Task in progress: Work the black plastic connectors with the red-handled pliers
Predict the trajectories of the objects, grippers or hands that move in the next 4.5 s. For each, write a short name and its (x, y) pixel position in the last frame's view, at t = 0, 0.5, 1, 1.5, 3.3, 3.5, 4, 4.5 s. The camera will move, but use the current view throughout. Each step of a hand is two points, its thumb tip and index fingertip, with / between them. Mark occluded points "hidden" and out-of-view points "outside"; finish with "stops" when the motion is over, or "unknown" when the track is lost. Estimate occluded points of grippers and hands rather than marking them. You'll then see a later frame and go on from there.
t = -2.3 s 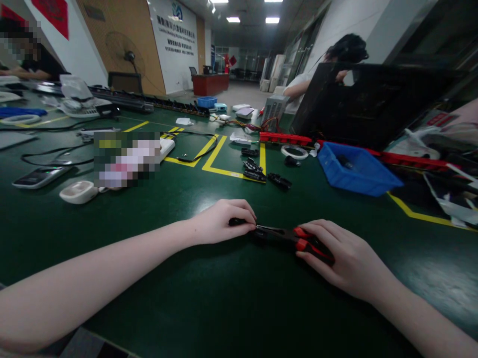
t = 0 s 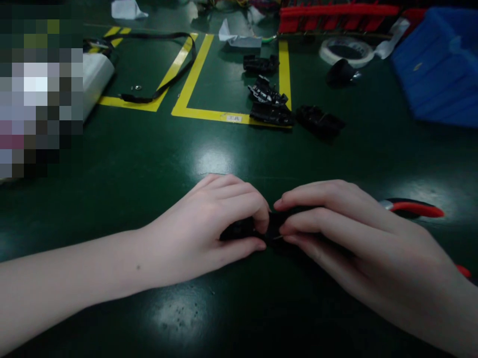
red-handled needle-nose pliers: (388, 211) (388, 211) (388, 211) (388, 211) (388, 211) (368, 220) (358, 183) (338, 220)
black plastic connector: (260, 229) (258, 230) (258, 228) (263, 227) (273, 233) (275, 228) (262, 214) (259, 211)
left hand: (265, 240)/(262, 234) (266, 241)/(261, 235) (264, 239)/(268, 222) (262, 240)/(274, 227) (262, 235)/(282, 232) (262, 231)/(276, 227) (260, 229)/(266, 218) (256, 222)/(263, 212)
right hand: (294, 229)/(278, 235) (286, 232)/(274, 234) (287, 234)/(272, 232) (279, 235)/(271, 238) unknown

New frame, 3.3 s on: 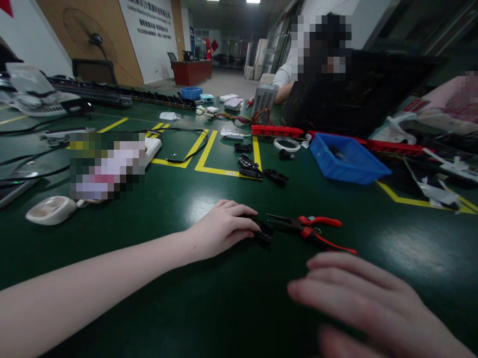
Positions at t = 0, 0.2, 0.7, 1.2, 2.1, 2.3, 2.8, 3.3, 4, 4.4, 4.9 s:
red-handled needle-nose pliers: (305, 227) (305, 227) (300, 209) (291, 228) (291, 226) (291, 224) (290, 221) (297, 214) (292, 223) stops
black plastic connector: (257, 232) (257, 228) (251, 222) (249, 221) (253, 221) (252, 221) (253, 219) (251, 220) (252, 224) stops
left hand: (251, 233)/(261, 232) (251, 230)/(258, 229) (250, 230)/(253, 225) (248, 227)/(251, 223) (249, 227)/(257, 216) (245, 223)/(257, 217) (245, 223)/(256, 219) (246, 222)/(258, 218) (248, 231)/(260, 227) stops

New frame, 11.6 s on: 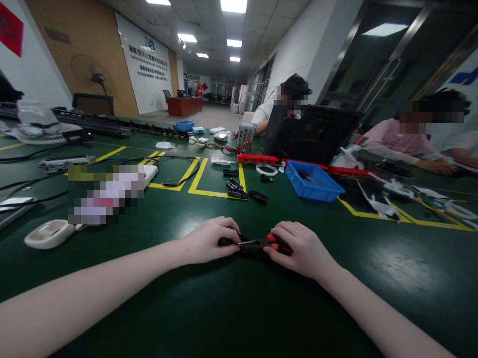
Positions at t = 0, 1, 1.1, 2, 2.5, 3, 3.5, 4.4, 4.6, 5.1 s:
left hand: (238, 251)/(240, 248) (241, 242)/(240, 247) (241, 242)/(239, 247) (239, 241)/(238, 240) (239, 241)/(238, 240) (239, 253)/(243, 243) (237, 252)/(248, 242) (238, 252)/(242, 249) stops

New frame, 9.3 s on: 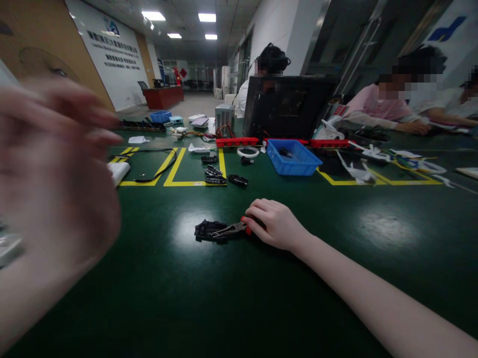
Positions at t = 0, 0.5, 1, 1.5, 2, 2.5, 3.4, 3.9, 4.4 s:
right hand: (244, 219)/(246, 219) (245, 217)/(245, 216) (247, 216)/(241, 210) (254, 234)/(248, 202) (258, 233)/(254, 205) (261, 228)/(260, 207) (254, 236)/(252, 216) (254, 239)/(252, 218) (254, 241)/(252, 218)

